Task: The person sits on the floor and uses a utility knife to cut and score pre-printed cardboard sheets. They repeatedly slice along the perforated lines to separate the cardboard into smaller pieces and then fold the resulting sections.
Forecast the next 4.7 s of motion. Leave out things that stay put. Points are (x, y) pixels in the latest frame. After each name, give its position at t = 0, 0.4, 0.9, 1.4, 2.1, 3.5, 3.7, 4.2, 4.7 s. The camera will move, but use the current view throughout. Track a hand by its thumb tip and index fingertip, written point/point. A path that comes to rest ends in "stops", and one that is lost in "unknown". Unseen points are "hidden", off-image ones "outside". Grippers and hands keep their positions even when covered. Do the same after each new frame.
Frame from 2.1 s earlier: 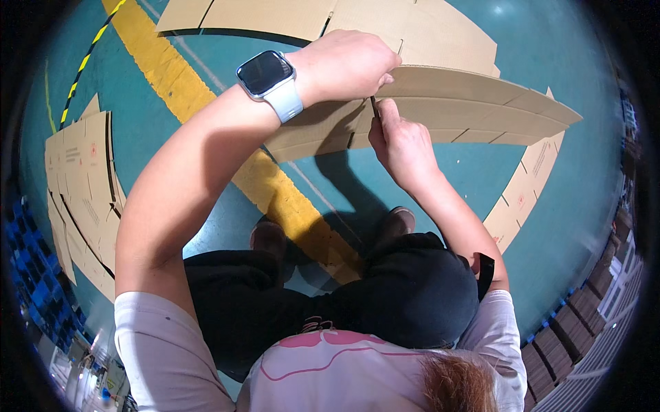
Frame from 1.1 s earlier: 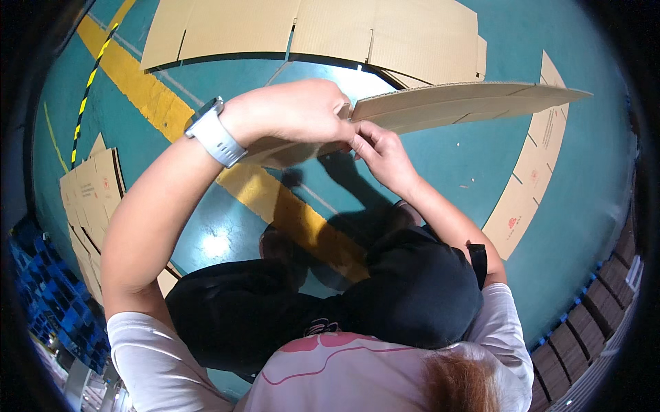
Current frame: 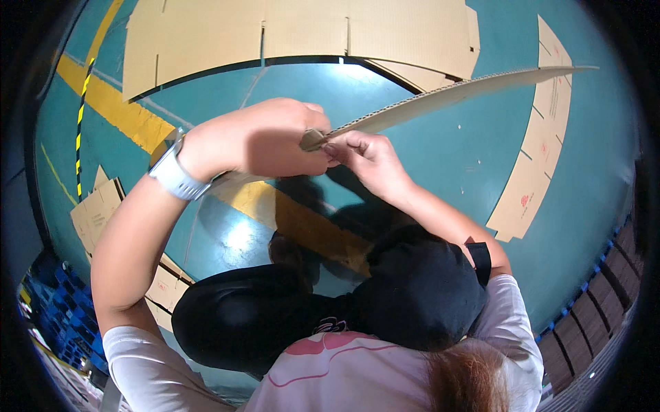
printed die-cut cardboard sheet: (387, 116) (377, 116) (412, 149) (422, 139) (507, 111) (523, 63) (552, 83) (575, 110) (556, 139)
left hand: (311, 163)/(317, 148) (333, 160)/(318, 141) (343, 194)/(341, 177) (349, 183)/(344, 159) (319, 115)/(329, 90) (81, 79)/(91, 73) unknown
right hand: (330, 150)/(326, 151) (329, 139)/(321, 147) (347, 155)/(338, 165) (345, 154)/(340, 167) (321, 123)/(326, 123) (572, 74)/(562, 79) (569, 176)/(573, 173) (541, 212)/(547, 213) (506, 173)/(505, 173)

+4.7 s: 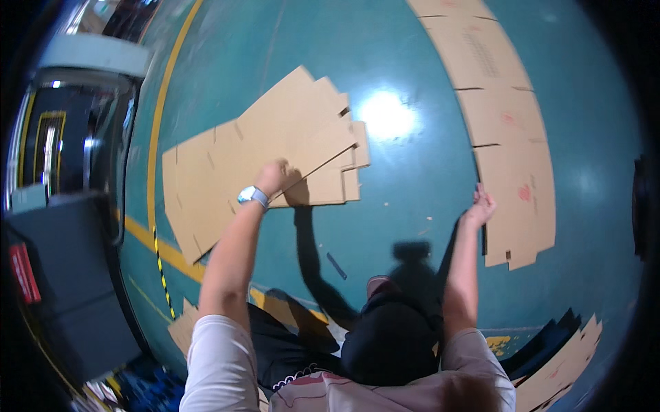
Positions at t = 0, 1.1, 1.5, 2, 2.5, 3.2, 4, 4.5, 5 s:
flat metal knife blade: (336, 266) (336, 262) (337, 268) (414, 227) (527, 236) (503, 247) (439, 245) (441, 238) (483, 255)
printed die-cut cardboard sheet: (500, 113) (508, 143) (508, 143) (508, 143) (508, 140) (485, 150) (442, 182) (445, 195) (484, 190)
left hand: (293, 167)/(287, 166) (335, 271)/(332, 257) (336, 267)/(334, 264) (333, 259)/(334, 248) (447, 215)/(445, 209) (431, 186)/(431, 184) (460, 167)/(453, 149) (465, 174)/(464, 159) (490, 186)/(512, 175)
right hand: (484, 192)/(485, 192) (343, 264)/(345, 260) (341, 268)/(345, 264) (424, 235)/(425, 233) (527, 237)/(526, 241) (498, 254)/(492, 252) (449, 249)/(448, 245) (448, 244)/(449, 238) (481, 260)/(484, 256)

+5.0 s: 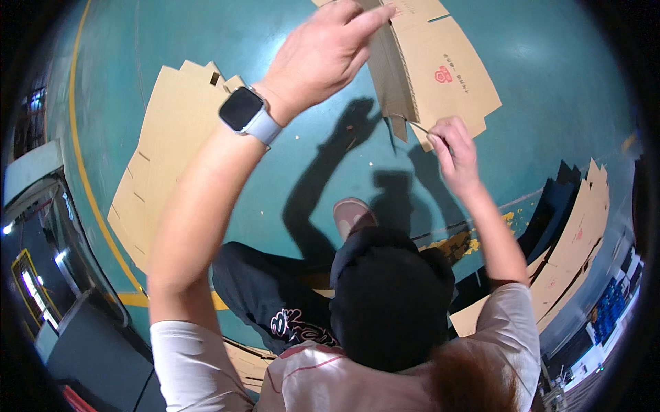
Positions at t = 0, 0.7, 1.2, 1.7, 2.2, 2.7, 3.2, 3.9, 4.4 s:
flat metal knife blade: (423, 130) (529, 116) (476, 79) (474, 95) (495, 104) (490, 94) (488, 92) stops
printed die-cut cardboard sheet: (387, 57) (334, 3) (327, 29) (331, 55) (327, 59) (323, 62) (319, 61) stops
left hand: (368, 35)/(390, 7) (421, 47)/(416, 39) (421, 69)/(413, 58) (464, 83)/(451, 72) (456, 85)/(446, 76) stops
right hand: (429, 139)/(430, 133) (531, 128)/(532, 128) (471, 95)/(478, 97) (471, 106)/(476, 106) (497, 104)/(492, 107) (492, 95)/(487, 96) (492, 93)/(485, 92) (489, 100)/(482, 101) (486, 96)/(480, 98)

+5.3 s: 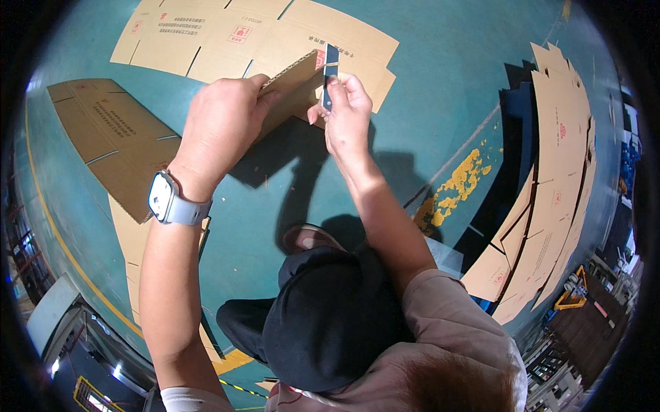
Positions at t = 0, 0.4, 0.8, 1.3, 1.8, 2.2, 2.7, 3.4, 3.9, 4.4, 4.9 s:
flat metal knife blade: (330, 75) (336, 69) (324, 81) (341, 69) (339, 77) (337, 85) (331, 78) (325, 103) (365, 137) hidden hidden
printed die-cut cardboard sheet: (165, 159) (164, 158) (163, 159) (163, 160) (164, 158) (165, 158) (164, 158) (164, 155) (170, 170) (170, 171) (226, 85)
left hand: (271, 96)/(260, 95) (272, 97)/(262, 94) (274, 94)/(261, 94) (276, 95)/(260, 92) (274, 95)/(263, 94) (274, 96)/(265, 94) (274, 94)/(262, 89) (272, 92)/(263, 89) (240, 174)/(240, 158) (180, 251)/(176, 227) (218, 156)/(226, 125)
right hand: (334, 75)/(326, 80) (336, 71)/(327, 74) (326, 82)/(318, 87) (344, 66)/(336, 72) (340, 76)/(333, 82) (338, 87)/(330, 94) (335, 78)/(326, 82) (329, 98)/(322, 103) (354, 155)/(347, 158) (300, 91)/(291, 90) (355, 88)/(349, 79)

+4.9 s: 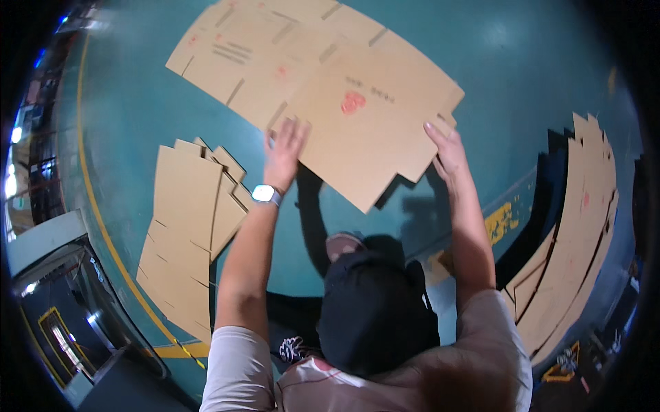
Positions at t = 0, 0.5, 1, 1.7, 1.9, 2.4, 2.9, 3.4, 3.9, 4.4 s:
flat metal knife blade: hidden hidden hidden hidden hidden hidden (388, 193) (250, 155) (287, 210) (252, 169)
printed die-cut cardboard sheet: (315, 88) (328, 65) stops
printed die-cut cardboard sheet: (180, 237) (180, 237) (180, 237) (185, 253) (186, 242) (189, 243) (197, 242) (213, 235) (220, 249) (206, 259)
left hand: (291, 147)/(308, 123) (311, 144)/(314, 123) (247, 248)/(247, 240) (211, 289)/(215, 294) (213, 279)/(221, 276) (218, 275)/(222, 270) (227, 281)/(231, 281) (190, 220)/(186, 221) (210, 204)/(198, 198) (205, 246)/(199, 246)
right hand: (428, 124)/(423, 116) (409, 201)/(412, 199) (373, 247)/(376, 237) (399, 220)/(399, 217) (401, 227)/(402, 223) (408, 245)/(411, 241) (395, 203)/(401, 200) (260, 159)/(261, 154) (298, 216)/(302, 211) (271, 188)/(268, 179)

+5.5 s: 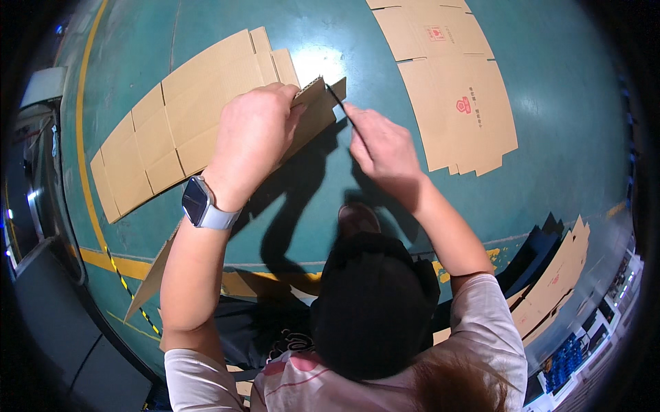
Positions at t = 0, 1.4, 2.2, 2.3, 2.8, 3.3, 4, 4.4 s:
flat metal knife blade: (340, 105) (353, 81) (345, 88) (351, 79) (348, 85) (349, 91) (342, 100) (337, 111)
right hand: (361, 129)/(353, 102) (355, 87)/(354, 73) (345, 100)/(348, 80) (348, 92)/(351, 74) (345, 100)/(349, 80) (344, 109)/(351, 86) (334, 118)/(345, 96) (334, 130)/(339, 108)

